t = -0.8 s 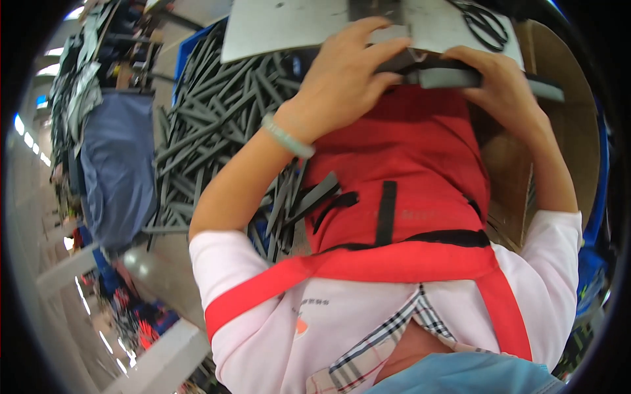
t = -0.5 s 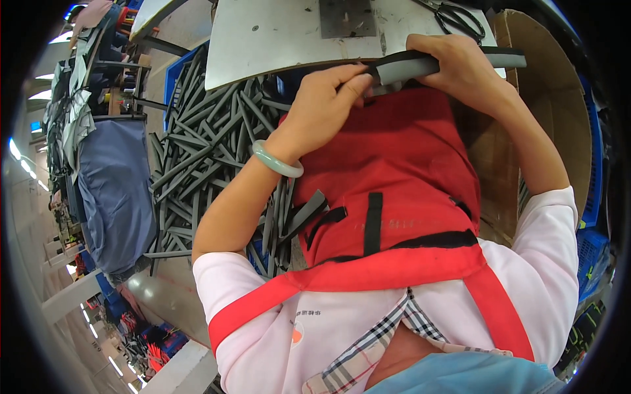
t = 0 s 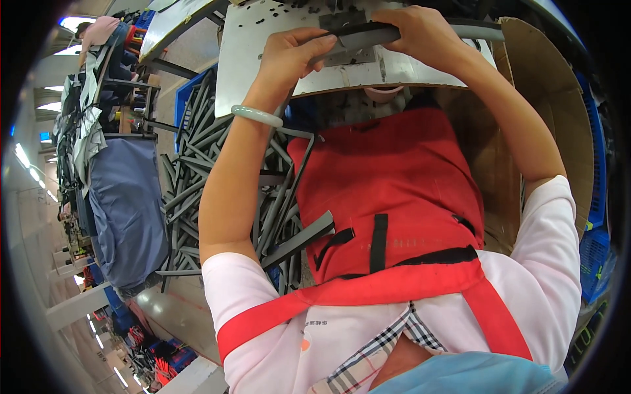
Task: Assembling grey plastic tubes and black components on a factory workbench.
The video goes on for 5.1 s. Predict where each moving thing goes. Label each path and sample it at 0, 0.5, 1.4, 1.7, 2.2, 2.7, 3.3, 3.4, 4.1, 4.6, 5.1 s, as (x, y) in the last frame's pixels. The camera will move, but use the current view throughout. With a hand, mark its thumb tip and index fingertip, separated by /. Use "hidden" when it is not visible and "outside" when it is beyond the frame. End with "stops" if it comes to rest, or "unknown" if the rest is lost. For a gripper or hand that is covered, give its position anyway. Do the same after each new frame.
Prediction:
bunch of grey strips with black edging: (414, 33) (410, 21) (390, 110) (392, 125) (358, 154) (420, 88) (423, 31) (420, 29) (392, 104) (413, 64) (425, 45)
grey strip with black edging: (294, 74) (295, 62) (321, 160) (313, 164) (285, 198) hidden hidden hidden hidden hidden hidden
grey strip with black edging: hidden hidden hidden hidden hidden (282, 139) (300, 56) (300, 55) (354, 80) (391, 103) hidden
grey strip with black edging: hidden hidden hidden hidden hidden hidden hidden hidden hidden (292, 174) (302, 77)
left hand: (336, 40)/(334, 38) (330, 28)/(329, 26) (314, 139)/(306, 133) (264, 154)/(268, 157) (306, 154)/(312, 126) (304, 120)/(309, 119) (328, 34)/(327, 33) (328, 32)/(327, 32) (348, 37)/(338, 42) (347, 129)/(343, 118) (331, 65)/(326, 57)
right hand: (387, 45)/(378, 21) (381, 31)/(368, 5) (376, 120)/(364, 98) (381, 134)/(370, 117) (345, 165)/(340, 149) (396, 100)/(384, 82) (391, 38)/(382, 12) (389, 36)/(381, 9) (365, 101)/(353, 85) (383, 90)/(383, 63) (402, 67)/(393, 35)

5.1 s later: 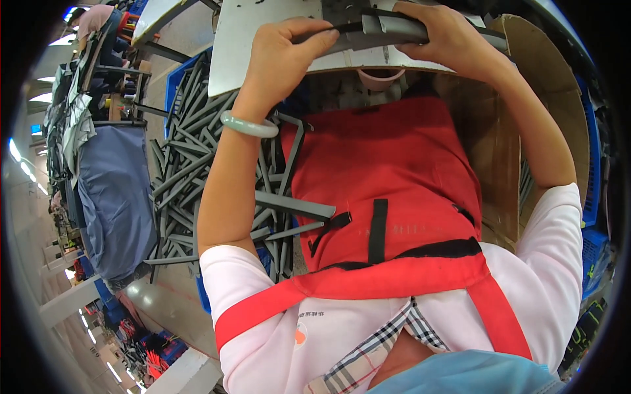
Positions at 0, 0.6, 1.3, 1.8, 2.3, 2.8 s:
bunch of grey strips with black edging: (434, 30) (430, 2) (411, 33) (410, 63) (441, 51) (449, 26)
grey strip with black edging: (306, 51) (303, 25) (300, 61) (340, 108) (402, 93) hidden
grey strip with black edging: hidden hidden hidden hidden (294, 138) (309, 49)
left hand: (337, 40)/(332, 33) (335, 4)/(331, 2) (323, 11)/(321, 14) (324, 102)/(318, 104) (339, 123)/(332, 108) (348, 35)/(343, 29)
right hand: (409, 49)/(401, 17) (399, 19)/outside (394, 49)/(384, 24) (400, 87)/(396, 55) (425, 77)/(427, 36) (420, 51)/(419, 12)

